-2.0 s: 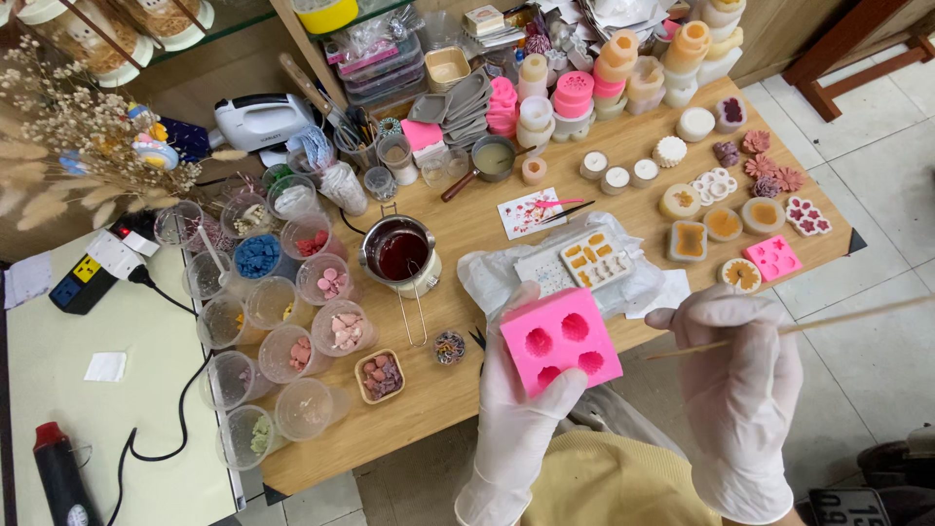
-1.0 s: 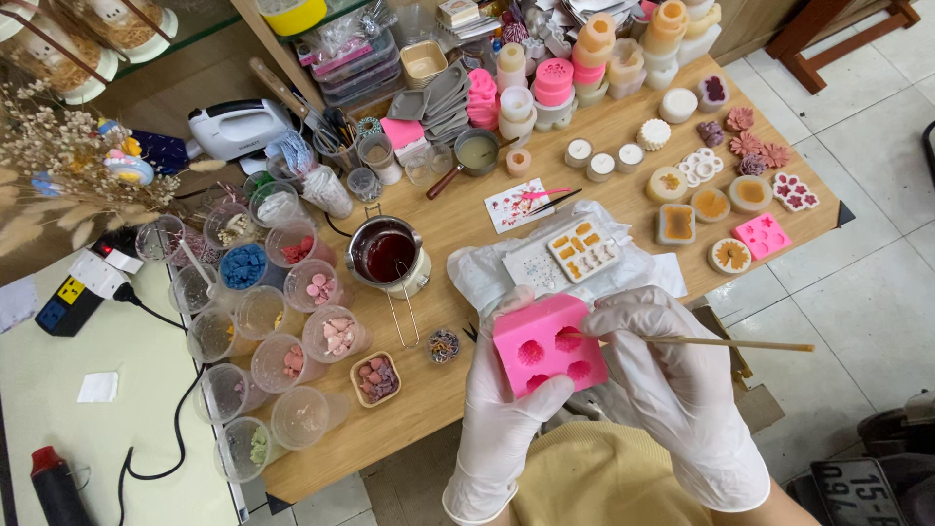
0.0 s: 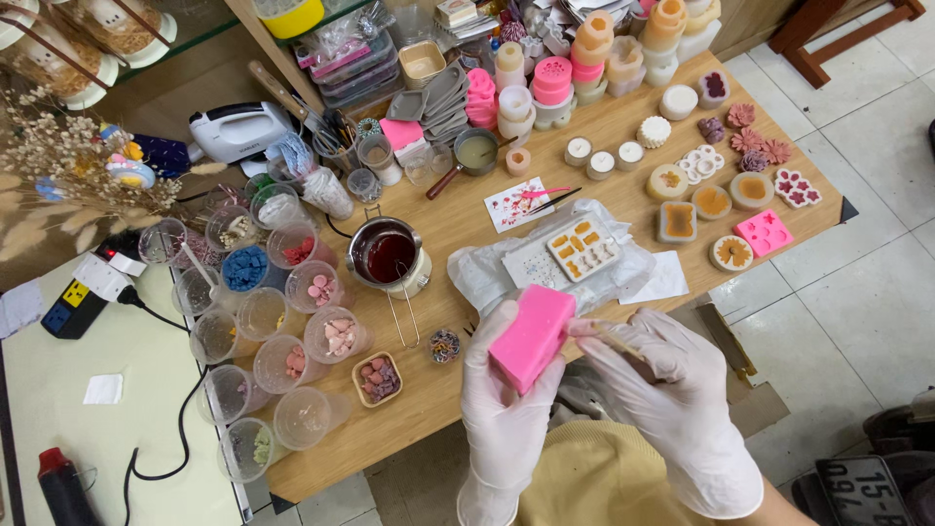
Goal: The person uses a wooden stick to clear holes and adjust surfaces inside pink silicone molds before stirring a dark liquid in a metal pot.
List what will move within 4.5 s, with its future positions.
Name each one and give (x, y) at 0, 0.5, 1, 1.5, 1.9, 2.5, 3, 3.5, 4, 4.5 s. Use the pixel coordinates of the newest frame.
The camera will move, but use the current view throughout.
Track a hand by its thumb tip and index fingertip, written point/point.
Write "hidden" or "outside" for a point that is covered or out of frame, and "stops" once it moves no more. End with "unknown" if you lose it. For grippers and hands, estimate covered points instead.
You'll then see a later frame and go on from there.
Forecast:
pink four-cavity silicone mold: (532, 338) (578, 357) (572, 354) (531, 321) (533, 325) (528, 297) (527, 281) stops
thin wooden stick: (614, 342) (640, 306) (655, 307) (643, 298) (677, 272) hidden hidden hidden hidden hidden
left hand: (563, 365)/(512, 309) (613, 380)/(528, 336) (572, 373)/(586, 348) (548, 347)/(494, 289) (550, 351)/(509, 296) (537, 307)/(509, 277) (535, 298)/(499, 256) (529, 295)/(499, 259) (531, 293)/(498, 255) (527, 299)/(482, 264)
right hand: (585, 349)/(585, 319) (597, 337)/(591, 324) (593, 342)/(600, 328) (586, 315)/(597, 310) (635, 299)/(615, 287) (641, 195)/(628, 193) (542, 199)/(540, 190) (542, 197)/(543, 192) (533, 195)/(526, 188) (536, 190)/(534, 185)

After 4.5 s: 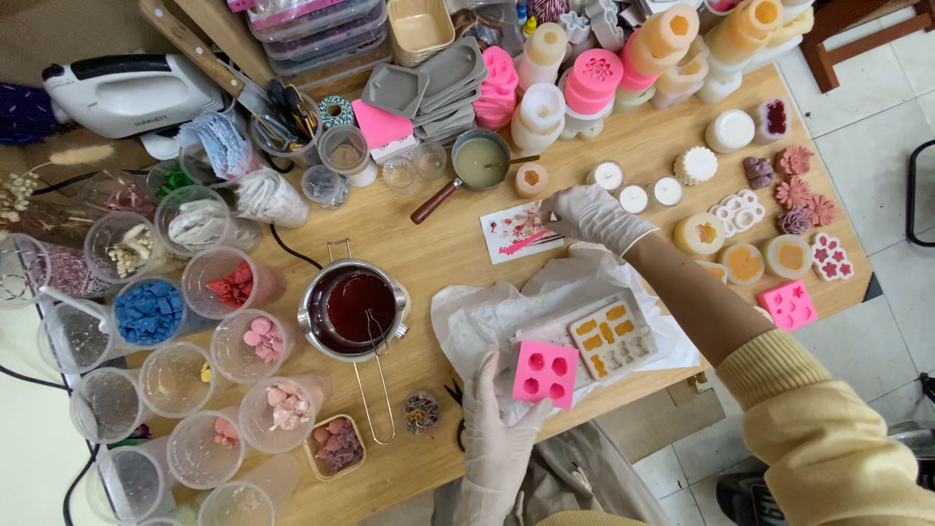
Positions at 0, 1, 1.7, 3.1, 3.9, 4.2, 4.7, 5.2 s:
pink four-cavity silicone mold: (545, 373) (571, 403) (571, 403) (571, 403) (571, 403) (571, 403) (561, 382) (591, 447)
thin wooden stick: hidden hidden hidden outside hidden hidden (923, 473) (886, 507)
short red wick: hidden hidden (626, 506) (647, 525) (575, 479) (658, 466) (801, 445) (741, 486)
left hand: (548, 405)/(491, 349) (602, 450)/(608, 440) (586, 478)/(590, 465) (602, 496)/(611, 490) (554, 450)/(564, 453) (599, 436)/(608, 437) (580, 411)/(567, 390) (588, 492)/(570, 422)
right hand: (550, 228)/(546, 219) (619, 461)/(613, 445) outside/(649, 513) outside (703, 483)/(706, 445) (664, 490)/(654, 460) (813, 443)/(833, 402) (770, 483)/(753, 463)

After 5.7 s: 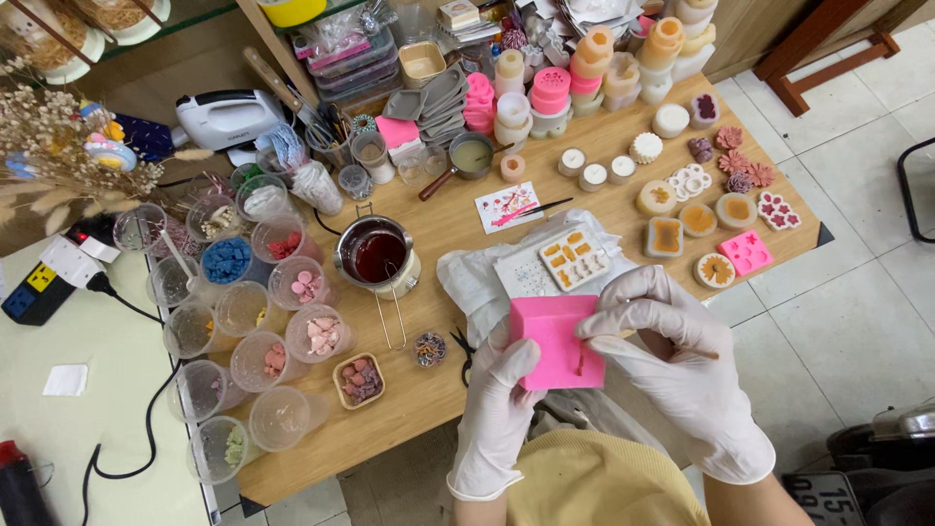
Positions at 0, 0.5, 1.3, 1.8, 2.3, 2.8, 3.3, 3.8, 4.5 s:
pink four-cavity silicone mold: (557, 342) (562, 348) (547, 348) (543, 348) (545, 346) (542, 341) (542, 340) (540, 344) (533, 348)
thin wooden stick: (675, 345) (678, 354) (770, 324) (705, 397) (686, 425) (670, 440) (659, 424) (666, 383) (719, 429)
short red wick: (581, 357) (568, 371) (543, 348) (542, 349) (544, 346) (543, 345) hidden hidden hidden
left hand: (531, 341)/(543, 314) (544, 353)/(543, 302) (551, 360)/(536, 305) (549, 358)/(534, 305) (551, 356)/(533, 302) (556, 357)/(529, 303) (556, 361)/(534, 309) (551, 353)/(532, 307) (536, 354)/(523, 313)
right hand: (589, 354)/(589, 336) (571, 353)/(571, 334) (707, 304)/(657, 304) (611, 387)/(639, 378) (587, 388)/(616, 383) (570, 391)/(598, 387) (566, 391)/(582, 373) (587, 376)/(576, 358) (632, 410)/(622, 395)

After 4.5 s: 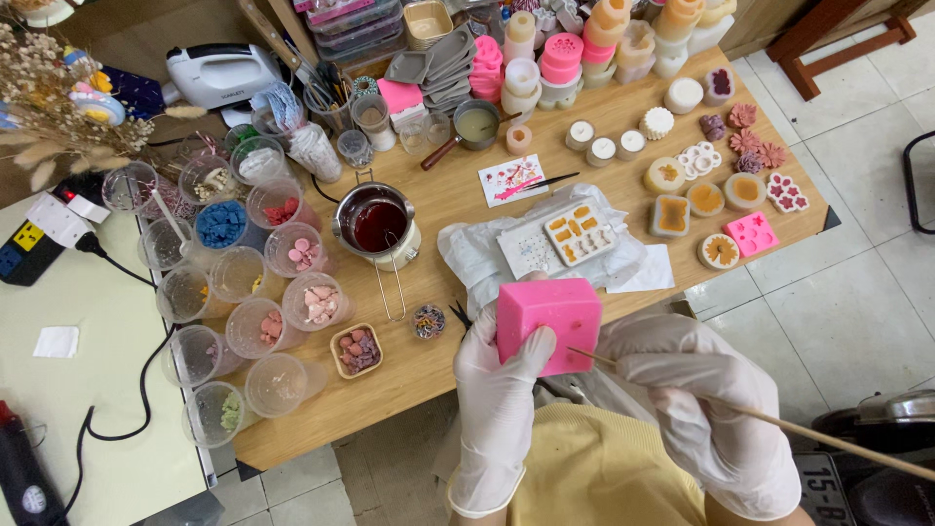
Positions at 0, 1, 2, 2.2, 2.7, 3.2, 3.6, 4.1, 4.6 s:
thin wooden stick: (751, 413) (713, 417) (686, 386) (681, 372) (675, 335) (671, 308) (783, 309) (658, 319) (733, 337)
left hand: (548, 333)/(534, 291) (557, 348)/(543, 305) (561, 352)/(543, 298) (561, 357)/(541, 302) (566, 356)/(543, 301) (559, 339)/(544, 300) (504, 330)/(536, 290) (571, 366)/(511, 281) (590, 354)/(518, 294)
right hand: (657, 392)/(645, 377) (602, 379)/(609, 367) (577, 369)/(590, 356) (576, 362)/(587, 351) (577, 340)/(590, 344) (602, 320)/(594, 329) (727, 303)/(687, 290) (595, 377)/(621, 305) (640, 333)/(694, 321)

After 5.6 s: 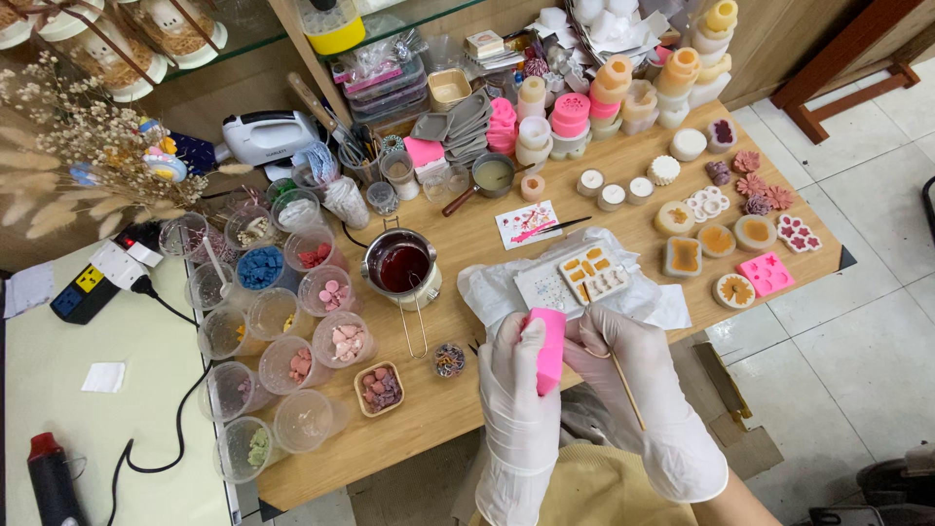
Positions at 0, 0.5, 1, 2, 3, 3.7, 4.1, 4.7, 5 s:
pink four-cavity silicone mold: (544, 351) (549, 353) (527, 337) (548, 344) (549, 376) (556, 376) (553, 373) (543, 386) (517, 367)
thin wooden stick: (612, 355) (626, 345) (589, 342) (648, 348) (647, 380) (651, 377) (648, 372) (647, 334) (674, 292)
left hand: (544, 359)/(539, 323) (542, 361)/(552, 322) (548, 354)/(519, 314) (572, 362)/(538, 323) (496, 345)/(540, 337) (500, 345)/(562, 348) (501, 338)/(559, 341) (501, 351)/(536, 351) (482, 342)/(514, 338)
right hand: (560, 346)/(604, 357) (560, 350)/(601, 340) (547, 341)/(583, 335) (577, 325)/(629, 343) (574, 360)/(631, 382) (581, 360)/(639, 379) (578, 357)/(632, 372) (586, 354)/(628, 336) (622, 292)/(646, 295)

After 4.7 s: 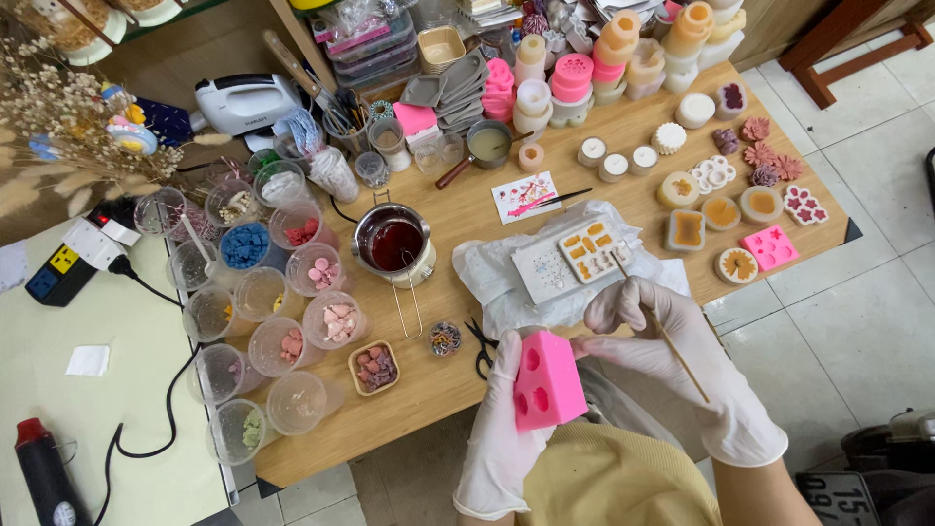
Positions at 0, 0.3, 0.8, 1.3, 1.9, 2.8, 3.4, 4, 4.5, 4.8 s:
pink four-cavity silicone mold: (548, 380) (520, 359) (506, 343) (508, 323) (528, 277) (537, 277) stops
thin wooden stick: (660, 327) (690, 280) (565, 196) (519, 189) (578, 201) (645, 331) (693, 342) (669, 335) (674, 350) (719, 331)
short red wick: hidden hidden hidden hidden (524, 213) (578, 323) (560, 348) (565, 352) (591, 362) (625, 329)
left hand: (503, 343)/(539, 341) (482, 330)/(515, 323) (474, 314)/(486, 316) (478, 299)/(486, 297) (523, 273)/(503, 255) (568, 336)/(557, 325) (541, 364)/(532, 355) (542, 362)/(548, 358) (583, 379)/(585, 383) (570, 336)/(547, 306)
right hand: (595, 348)/(639, 330) (632, 280)/(659, 283) (546, 185)/(550, 179) (519, 184)/(520, 184) (531, 217)/(567, 204) (586, 327)/(629, 337) (636, 327)/(676, 341) (612, 346)/(661, 331) (610, 353)/(659, 351) (649, 323)/(697, 333)

